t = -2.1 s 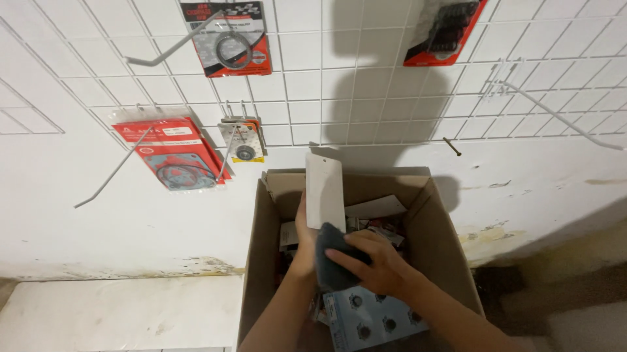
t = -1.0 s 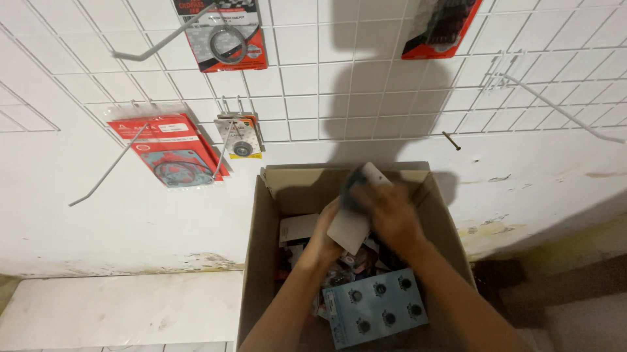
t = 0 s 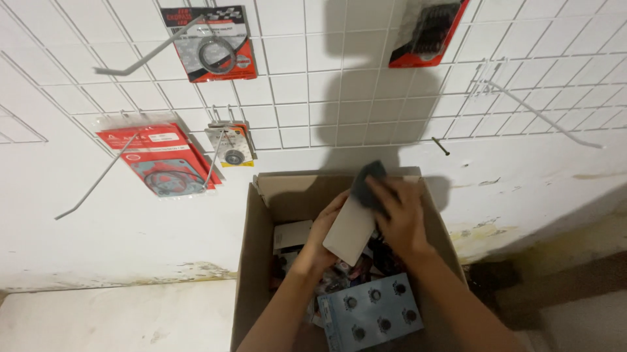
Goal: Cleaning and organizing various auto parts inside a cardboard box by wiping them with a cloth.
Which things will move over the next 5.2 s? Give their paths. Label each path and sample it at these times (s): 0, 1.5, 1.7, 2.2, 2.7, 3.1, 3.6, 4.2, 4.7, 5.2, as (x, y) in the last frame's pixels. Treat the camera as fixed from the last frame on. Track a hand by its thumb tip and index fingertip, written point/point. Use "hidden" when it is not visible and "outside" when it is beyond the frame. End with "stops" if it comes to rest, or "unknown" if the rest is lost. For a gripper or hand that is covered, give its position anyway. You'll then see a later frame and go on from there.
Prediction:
carded pack of metal springs: (354, 221) (350, 209) (356, 209) (349, 203) (349, 201) (347, 202) (350, 209) (342, 210) (339, 201) (348, 202)
dark grey cloth: (369, 188) (340, 211) (339, 216) (321, 245) (330, 226) (322, 243) (339, 213) (361, 189) (336, 222) (394, 184)
left hand: (352, 207)/(358, 189) (337, 202)/(346, 184) (333, 201)/(352, 188) (334, 195)/(351, 182) (333, 199)/(344, 184) (338, 204)/(351, 190) (337, 201)/(346, 185) (334, 200)/(343, 180) (329, 191)/(338, 174) (339, 194)/(347, 179)
right hand: (373, 201)/(362, 181) (353, 227)/(338, 209) (358, 224)/(340, 213) (332, 245)/(323, 226) (349, 228)/(333, 220) (339, 240)/(321, 235) (349, 223)/(335, 211) (368, 203)/(352, 189) (351, 228)/(341, 213) (398, 175)/(404, 168)

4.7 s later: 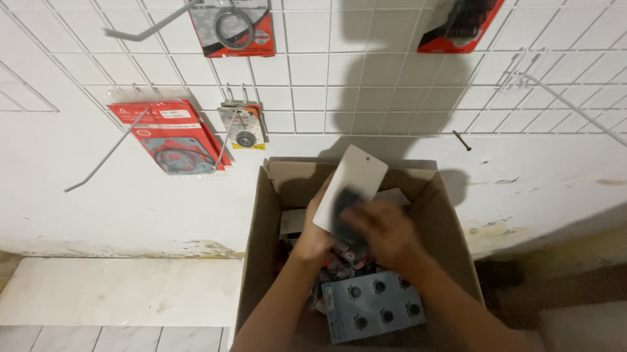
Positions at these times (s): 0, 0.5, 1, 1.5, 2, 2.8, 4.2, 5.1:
carded pack of metal springs: (351, 193) (361, 194) (374, 204) (371, 200) (373, 209) (360, 195) (331, 179) (364, 203)
dark grey cloth: (348, 213) (409, 178) (412, 176) (358, 205) (378, 185) (374, 192) (367, 206) (372, 190)
left hand: (342, 182)/(351, 164) (352, 185)/(361, 170) (390, 211)/(354, 170) (384, 213)/(369, 175) (382, 223)/(374, 183) (345, 164)/(344, 176) (301, 168)/(330, 160) (352, 180)/(352, 171)
right hand: (363, 221)/(354, 204) (414, 169)/(420, 162) (382, 178)/(395, 181) (390, 218)/(357, 190) (396, 198)/(373, 175) (398, 210)/(368, 180) (387, 223)/(361, 193) (380, 195)/(362, 175)

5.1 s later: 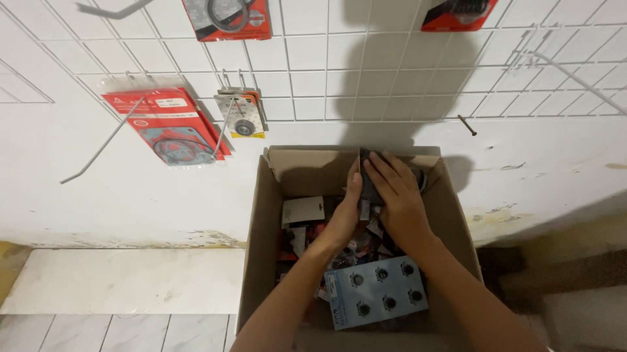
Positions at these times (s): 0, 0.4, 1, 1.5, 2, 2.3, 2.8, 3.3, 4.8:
carded pack of metal springs: (364, 192) (357, 190) (368, 201) (363, 194) (369, 189) (370, 191) (374, 190) (368, 188) (379, 198)
dark grey cloth: (372, 179) (361, 194) (372, 185) (369, 197) (368, 198) (381, 192) (373, 193) (392, 179) (426, 164)
left hand: (351, 169)/(352, 160) (342, 165)/(355, 171) (357, 163)/(365, 178) (349, 165)/(358, 172) (352, 167)/(366, 166) (354, 162)/(362, 165) (359, 160)/(369, 166) (347, 166)/(353, 167) (378, 164)/(380, 177)
right hand: (380, 184)/(362, 163) (365, 197)/(348, 179) (394, 190)/(361, 172) (386, 207)/(356, 185) (385, 206)/(360, 184) (393, 196)/(375, 174) (384, 193)/(367, 179) (401, 185)/(384, 163) (425, 161)/(427, 146)

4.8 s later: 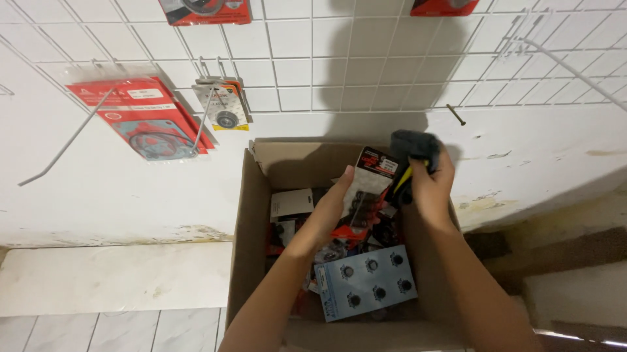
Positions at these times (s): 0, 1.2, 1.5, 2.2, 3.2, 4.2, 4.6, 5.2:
carded pack of metal springs: (364, 194) (343, 184) (348, 188) (325, 168) (312, 175) (360, 184) (351, 179) (352, 177)
dark grey cloth: (412, 156) (365, 184) (380, 174) (360, 199) (345, 212) (379, 182) (373, 183) (359, 195)
left hand: (362, 159)/(365, 172) (332, 150)/(326, 157) (337, 157)/(331, 164) (297, 154)/(335, 144) (279, 162)/(312, 145) (338, 166)/(351, 150) (337, 157)/(343, 148) (330, 164)/(341, 161)
right hand: (411, 154)/(413, 139) (378, 191)/(357, 163) (390, 183)/(370, 159) (371, 200)/(352, 177) (349, 220)/(337, 195) (383, 177)/(369, 165) (376, 183)/(362, 174) (364, 194)/(349, 172)

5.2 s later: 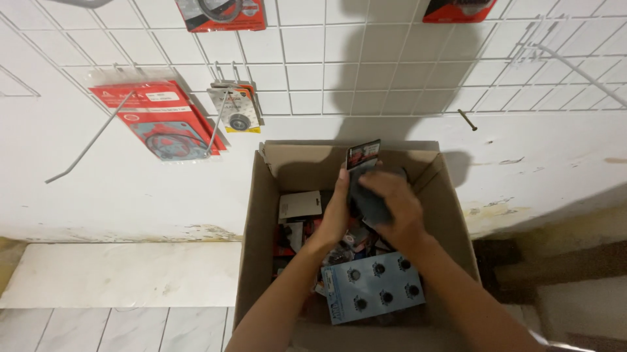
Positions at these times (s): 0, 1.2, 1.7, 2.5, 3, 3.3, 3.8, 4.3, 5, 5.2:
carded pack of metal springs: (362, 180) (341, 175) (339, 174) (327, 170) (331, 173) (339, 177) (354, 183) (362, 190) (370, 199) (366, 193)
dark grey cloth: (369, 198) (358, 214) (359, 206) (350, 227) (374, 204) (377, 206) (385, 190) (389, 187) (386, 185) (374, 193)
left hand: (341, 166)/(351, 164) (320, 148)/(358, 152) (325, 154)/(341, 157) (290, 153)/(338, 144) (300, 152)/(346, 149) (312, 157)/(347, 162) (333, 152)/(331, 159) (333, 164)/(348, 173) (369, 163)/(373, 171) (363, 154)/(369, 162)
right hand: (374, 197)/(360, 175) (355, 233)/(339, 208) (347, 221)/(337, 207) (342, 237)/(334, 210) (360, 215)/(351, 200) (361, 233)/(357, 206) (390, 187)/(377, 176) (395, 189)/(376, 169) (394, 190)/(379, 166) (384, 194)/(366, 172)

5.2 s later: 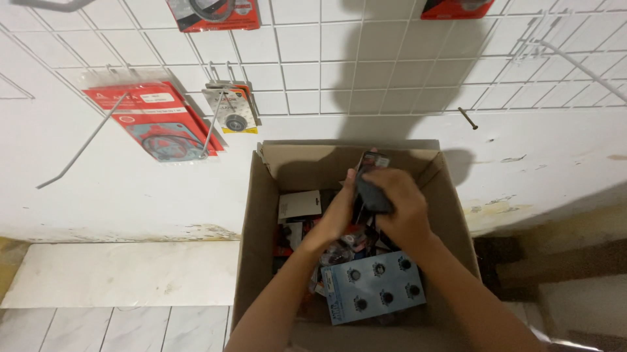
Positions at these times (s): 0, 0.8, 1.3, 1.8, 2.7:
dark grey cloth: (373, 193) (379, 189) (393, 188) (392, 180) (375, 196)
left hand: (361, 153)/(368, 160) (349, 151)/(353, 163) (342, 165)/(345, 166) (339, 154)/(345, 166) (337, 151)/(356, 158)
right hand: (383, 194)/(364, 171) (390, 193)/(372, 168) (402, 191)/(383, 163) (397, 188)/(381, 163) (354, 225)/(343, 205)

